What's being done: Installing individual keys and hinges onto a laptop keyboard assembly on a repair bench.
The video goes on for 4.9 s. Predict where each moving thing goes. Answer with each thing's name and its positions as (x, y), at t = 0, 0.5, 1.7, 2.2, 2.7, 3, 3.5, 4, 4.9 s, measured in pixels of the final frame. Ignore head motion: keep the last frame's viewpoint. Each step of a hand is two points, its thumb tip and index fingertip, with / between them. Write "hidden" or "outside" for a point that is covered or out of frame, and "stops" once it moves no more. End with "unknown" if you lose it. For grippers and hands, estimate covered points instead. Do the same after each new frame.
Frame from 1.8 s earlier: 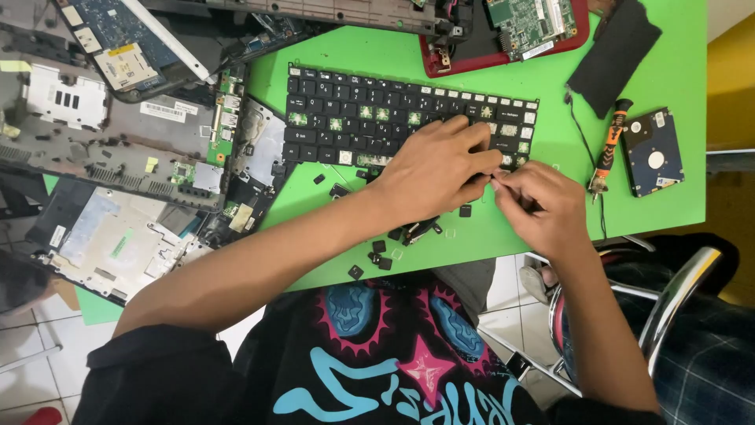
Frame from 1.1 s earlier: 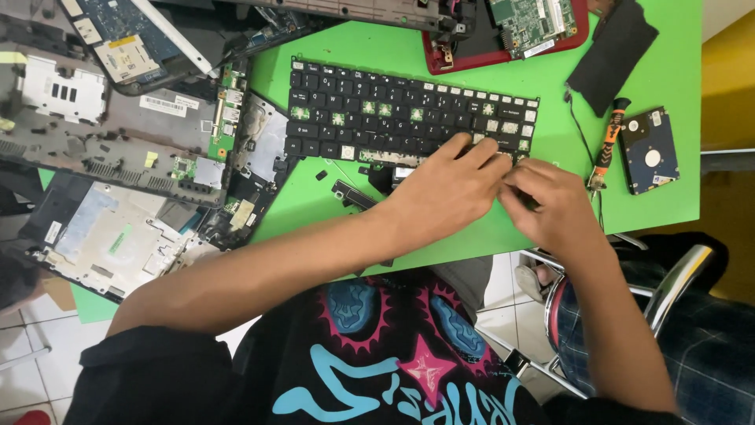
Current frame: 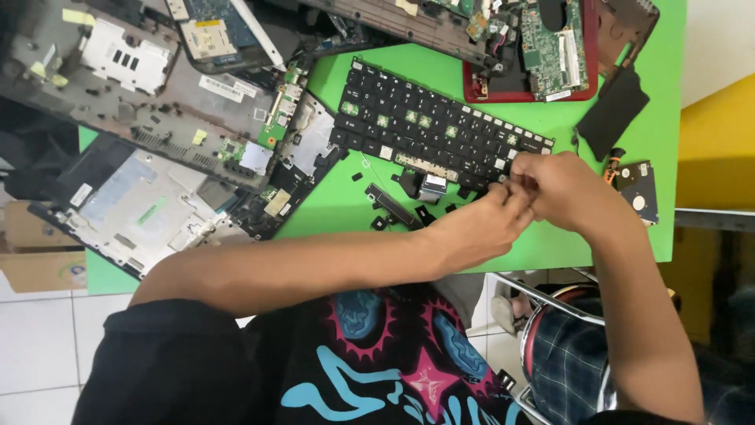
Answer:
long black space bar: (393, 207) (393, 207) (393, 207) (393, 207) (393, 207) (393, 207) (393, 207) (427, 209) (423, 210)
left hand: (497, 232)/(506, 212) (511, 196)/(503, 186) (531, 169)/(507, 175) (415, 165)/(405, 159) (431, 179)/(418, 167) (440, 175)/(428, 151) (452, 154)/(443, 115) (455, 156)/(444, 123) (451, 147)/(426, 112)
right hand: (534, 196)/(531, 199) (514, 198)/(523, 184) (542, 180)/(542, 198) (475, 239)/(481, 221) (483, 210)/(486, 203) (476, 215)/(477, 207) (467, 226)/(473, 204) (451, 206)/(446, 193) (418, 225)/(420, 224)

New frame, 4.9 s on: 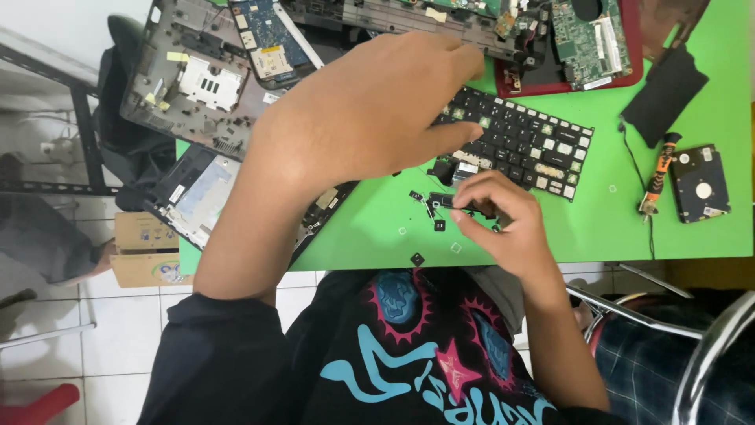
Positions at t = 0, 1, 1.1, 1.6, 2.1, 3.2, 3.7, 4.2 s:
left hand: (473, 129)/(450, 100) (402, 143)/(403, 127) (403, 144)/(406, 127) (401, 136)/(405, 123) (403, 136)/(405, 122) (402, 139)/(405, 126) (416, 139)/(415, 135) (402, 132)/(428, 125)
right hand: (452, 211)/(454, 209) (418, 139)/(421, 130) (419, 140)/(423, 129) (419, 143)/(421, 134) (421, 141)/(422, 141) (463, 124)/(453, 117) (471, 117)/(458, 113) (410, 204)/(420, 195)

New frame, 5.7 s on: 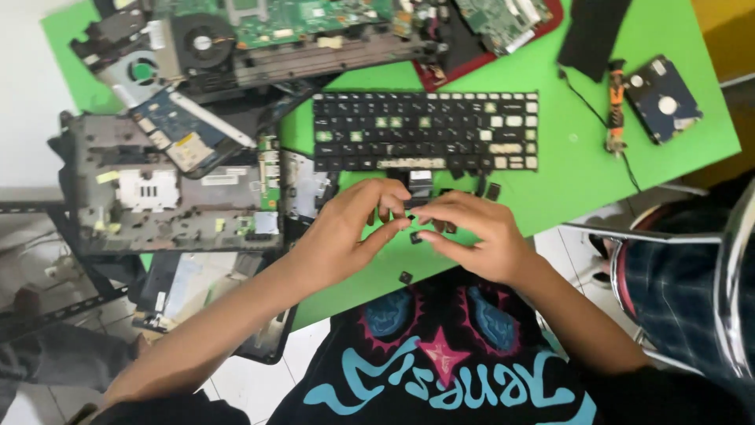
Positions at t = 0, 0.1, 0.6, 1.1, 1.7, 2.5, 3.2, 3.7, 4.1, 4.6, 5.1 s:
small black keycap: (412, 211) (430, 207) (533, 161) (521, 158) (521, 154) (521, 161) (518, 155) (521, 158) (521, 157) (526, 162) hidden
left hand: (404, 225)/(405, 208) (424, 221)/(426, 201) (504, 153)/(525, 134) (514, 156)/(511, 152) (511, 153)/(504, 157) (506, 157)/(503, 167) (507, 158)/(501, 163) (506, 156)/(508, 159) (513, 155)/(510, 155) (513, 155)/(510, 163) (491, 171)/(497, 177)
right hand: (422, 229)/(414, 215) (437, 218)/(428, 209) (527, 165)/(536, 162) (524, 160)/(535, 159) (522, 159)/(527, 157) (523, 160)/(522, 158) (530, 161)/(523, 158) (530, 166)/(525, 166) (536, 167)/(526, 167) (531, 170)/(522, 171) (523, 173)/(526, 178)

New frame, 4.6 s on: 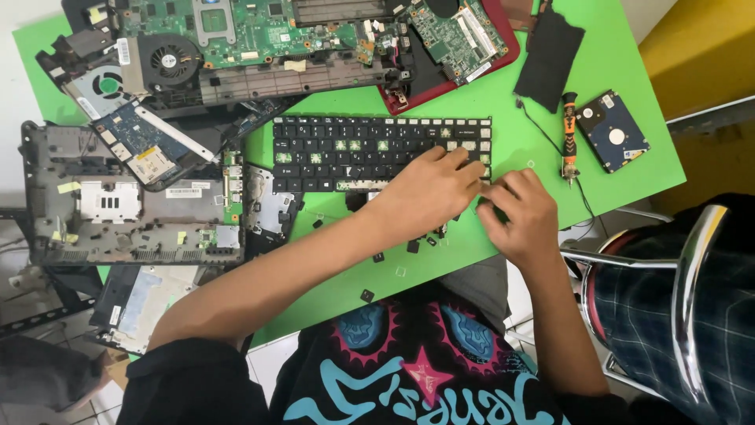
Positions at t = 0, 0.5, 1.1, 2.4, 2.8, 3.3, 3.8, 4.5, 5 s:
long black space bar: (401, 230) (401, 230) (401, 230) (401, 230) (389, 234) (363, 231) (363, 230) (364, 228) (373, 228)
black and metal bracket with wire: (440, 220) (440, 220) (440, 220) (440, 220) (428, 228) (466, 205) (486, 191) (479, 193) (463, 203)
left hand: (468, 180)/(466, 187) (449, 194)/(456, 200) (465, 162)/(473, 141) (376, 302)/(394, 227) (369, 246)/(373, 230) (365, 225)/(350, 226) (387, 236)/(388, 234) (370, 245)/(351, 250) (372, 240)/(364, 242)
right hand: (489, 194)/(480, 195) (482, 197)/(485, 201) (495, 187)/(481, 178) (457, 202)/(453, 192) (426, 234)/(424, 224) (476, 199)/(470, 200) (496, 185)/(490, 192) (487, 187)/(480, 191) (470, 197)/(463, 197)

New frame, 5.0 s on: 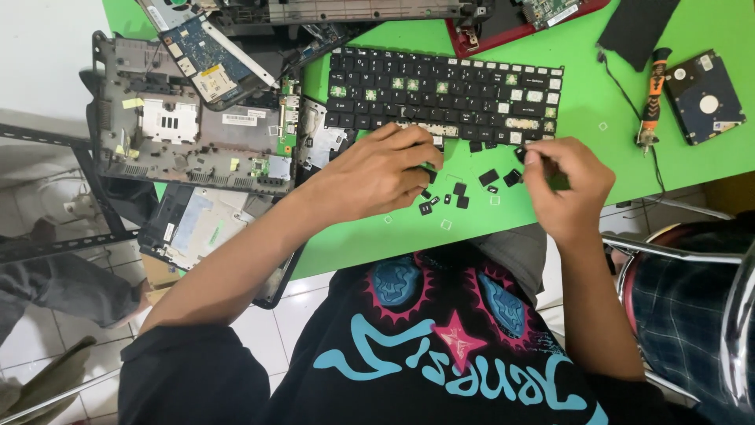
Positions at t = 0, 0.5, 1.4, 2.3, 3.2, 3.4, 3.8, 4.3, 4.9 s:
black laptop keyboard: (442, 98) (442, 98) (442, 98) (442, 98) (442, 98) (438, 98) (467, 108) (468, 107) (459, 111)
long black space bar: (425, 172) (418, 175) hidden hidden hidden (405, 171) stops
small black keycap: hidden (448, 198) (452, 189) (442, 170) (450, 178) (466, 164) (451, 84) (361, 66) (378, 60)
left hand: (424, 183)/(416, 184) (420, 164)/(417, 166) (417, 186)/(418, 180) (423, 164)/(423, 162) (428, 176)/(432, 166) (401, 128)/(396, 96) (427, 143)/(421, 114) (360, 104)/(353, 89) (361, 105)/(355, 85)
right hand: (532, 150)/(525, 149) (462, 199)/(457, 192) (451, 195)/(452, 191) (446, 173)/(444, 170) (460, 189)/(454, 182) (473, 169)/(470, 156) (451, 97)/(456, 72) (365, 67)/(360, 54) (384, 66)/(380, 61)

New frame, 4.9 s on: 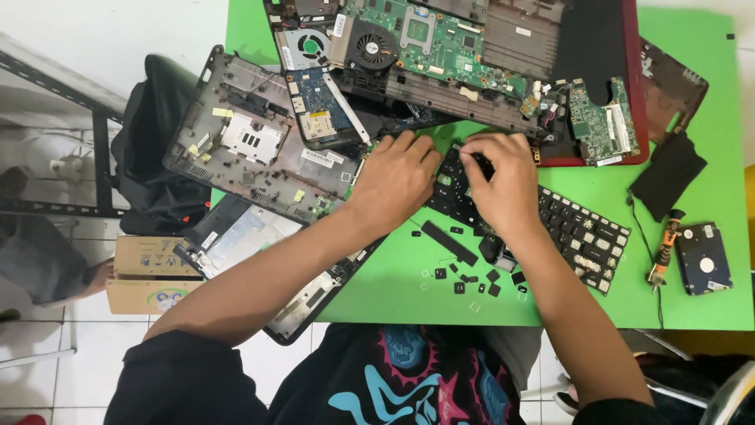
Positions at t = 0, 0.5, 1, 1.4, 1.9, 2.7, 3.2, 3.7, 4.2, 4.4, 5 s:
small black keycap: (460, 150) (456, 156) (452, 164) (455, 158) (453, 159) (452, 166) (456, 159) stops
left hand: (428, 179)/(431, 162) (445, 188)/(447, 160) (448, 176)/(453, 159) (447, 162)/(453, 157) (447, 164)/(450, 161) (447, 168)/(445, 168) (445, 159)/(454, 156) (448, 165)/(452, 159) stops
right hand: (465, 157)/(464, 153) (463, 156)/(460, 152) (459, 160)/(461, 156) (457, 164)/(461, 152) (455, 165)/(458, 150) (454, 169)/(455, 171) (462, 163)/(455, 160) (458, 166)/(455, 164) (454, 169)/(457, 172) (458, 168)/(458, 172) (460, 169)/(456, 166)

